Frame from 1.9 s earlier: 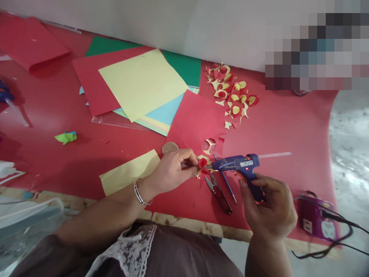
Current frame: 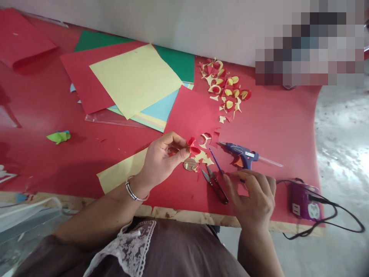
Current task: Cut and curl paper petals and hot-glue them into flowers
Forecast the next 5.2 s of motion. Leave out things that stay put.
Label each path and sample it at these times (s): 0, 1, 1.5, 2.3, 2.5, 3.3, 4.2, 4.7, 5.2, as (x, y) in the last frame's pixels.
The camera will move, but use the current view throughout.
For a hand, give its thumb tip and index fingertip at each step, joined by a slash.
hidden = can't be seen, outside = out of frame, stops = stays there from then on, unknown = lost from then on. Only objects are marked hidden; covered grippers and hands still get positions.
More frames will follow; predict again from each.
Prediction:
small red paper flower: (193, 147) (194, 150) (194, 149) (199, 160) (199, 161) (200, 162) (189, 145) (190, 145) (192, 149)
small curled yellow paper piece: hidden (195, 177) (195, 177) (195, 177) (195, 177) (195, 177) (195, 177) (199, 164) (203, 150)
left hand: (192, 151)/(185, 150) (193, 152)/(187, 151) (193, 152)/(188, 151) (197, 161)/(191, 162) (194, 162)/(192, 163) (194, 163)/(193, 164) (192, 149)/(182, 147) (192, 150)/(183, 147) (191, 153)/(185, 151)
right hand: (226, 175)/(232, 177) (203, 169)/(200, 174) (203, 177)/(202, 182) (220, 164)/(219, 166) (215, 163)/(214, 168) (211, 164)/(210, 167) (194, 161)/(193, 165) (185, 155)/(186, 160) (210, 149)/(209, 152)

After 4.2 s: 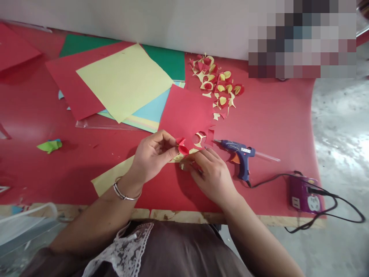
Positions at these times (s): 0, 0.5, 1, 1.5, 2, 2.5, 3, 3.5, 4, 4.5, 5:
small red paper flower: (182, 146) (183, 146) (185, 149) (189, 152) (187, 151) (190, 153) (184, 146) (182, 144) (182, 145) (182, 145) (189, 154)
small curled yellow paper piece: (182, 165) (189, 158) (197, 149) (195, 152) (193, 153) (195, 152) (194, 150) (194, 149) (192, 152) (192, 152) (196, 152)
left hand: (185, 150)/(175, 148) (185, 151)/(176, 148) (184, 154)/(178, 152) (183, 155)/(182, 157) (185, 154)/(180, 152) (196, 156)/(184, 155) (190, 148)/(179, 148) (187, 145)/(177, 145) (187, 147)/(177, 147) (187, 147)/(177, 146) (192, 157)/(184, 156)
right hand: (189, 162)/(189, 166) (180, 156)/(181, 161) (203, 148)/(203, 152) (199, 152)/(199, 157) (200, 151)/(200, 154) (198, 150)/(198, 152) (197, 151)/(198, 152) (198, 152)/(197, 145) (196, 152)/(192, 149) (194, 153)/(192, 151) (199, 151)/(197, 150)

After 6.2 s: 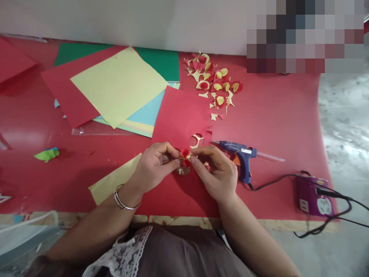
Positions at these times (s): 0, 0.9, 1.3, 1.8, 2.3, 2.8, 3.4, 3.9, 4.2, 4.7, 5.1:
left hand: (187, 164)/(176, 160) (187, 164)/(176, 162) (188, 165)/(176, 162) (184, 162)/(176, 161) (182, 158)/(174, 155) (178, 156)/(177, 155) stops

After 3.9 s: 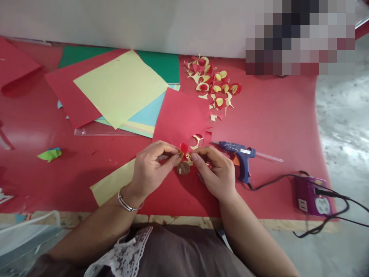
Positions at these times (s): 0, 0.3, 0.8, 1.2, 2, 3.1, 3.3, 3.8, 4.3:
small red paper flower: (184, 152) (185, 152) (184, 151) (185, 153) (185, 153) (182, 149) (185, 142) (208, 100) hidden
small curled yellow paper piece: (188, 155) (188, 156) (188, 155) (188, 155) (188, 155) (190, 150) (196, 149) hidden hidden
left hand: (177, 155)/(178, 156) (177, 155)/(179, 156) (177, 154)/(179, 157) (178, 156)/(178, 158) (182, 157)/(177, 157) (181, 154)/(176, 150) (179, 150)/(178, 145) (200, 110)/(210, 102) (191, 98)/(199, 87)
right hand: (193, 154)/(191, 160) (192, 155)/(190, 160) (187, 160)/(188, 158) (192, 157)/(190, 157) (193, 157)/(190, 157) (194, 157)/(194, 150) (198, 154)/(196, 150) (204, 153)/(200, 153) (204, 151)/(200, 152)

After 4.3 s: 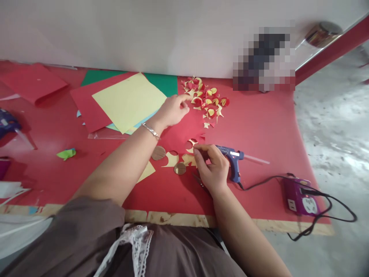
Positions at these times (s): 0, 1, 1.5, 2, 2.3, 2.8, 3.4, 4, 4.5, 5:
narrow yellow paper sheet: (146, 171) (148, 164) (153, 168) (159, 172) (158, 176) (162, 180) (163, 181) (161, 182) (161, 184) (161, 186)
dark-handled thread snips: (199, 181) (199, 181) (206, 188) (205, 187) (209, 191) (200, 187) (200, 193) (198, 187) (196, 185) (195, 185)
left hand: (187, 109)/(194, 100) (157, 152)/(156, 143) (167, 153)/(161, 155) (173, 160)/(164, 160) (173, 164)/(168, 162) (177, 172)/(168, 171) (178, 174)/(168, 173) (178, 174)/(169, 174) (179, 180)/(165, 175) (181, 182)/(165, 176)
right hand: (197, 150)/(193, 151) (207, 155)/(206, 154) (206, 189)/(210, 185) (204, 188)/(208, 188) (205, 193)/(207, 191) (190, 189)/(193, 187) (187, 194)/(201, 203) (195, 188)/(195, 191) stops

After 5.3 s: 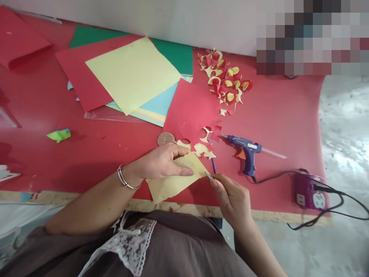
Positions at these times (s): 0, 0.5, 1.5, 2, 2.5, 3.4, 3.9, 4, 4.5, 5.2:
narrow yellow paper sheet: (175, 178) (174, 179) (174, 181) (175, 183) (174, 185) (171, 192) (173, 192) (173, 192) (173, 194) (177, 196)
dark-handled thread snips: (210, 178) (211, 178) (209, 176) (208, 175) (207, 175) (206, 173) stops
left hand: (199, 175)/(181, 168) (199, 176)/(183, 170) (198, 170)/(177, 166) (199, 171)/(180, 169) (201, 169)/(189, 173) (204, 173)/(194, 177) (206, 173)/(195, 177) (206, 173)/(194, 176) (206, 179)/(191, 179) (210, 182)/(186, 179)
right hand: (213, 179)/(207, 185) (212, 180)/(208, 185) (212, 178)/(209, 189) (211, 178)/(210, 190) (210, 177)/(211, 192) (210, 176)/(217, 196) stops

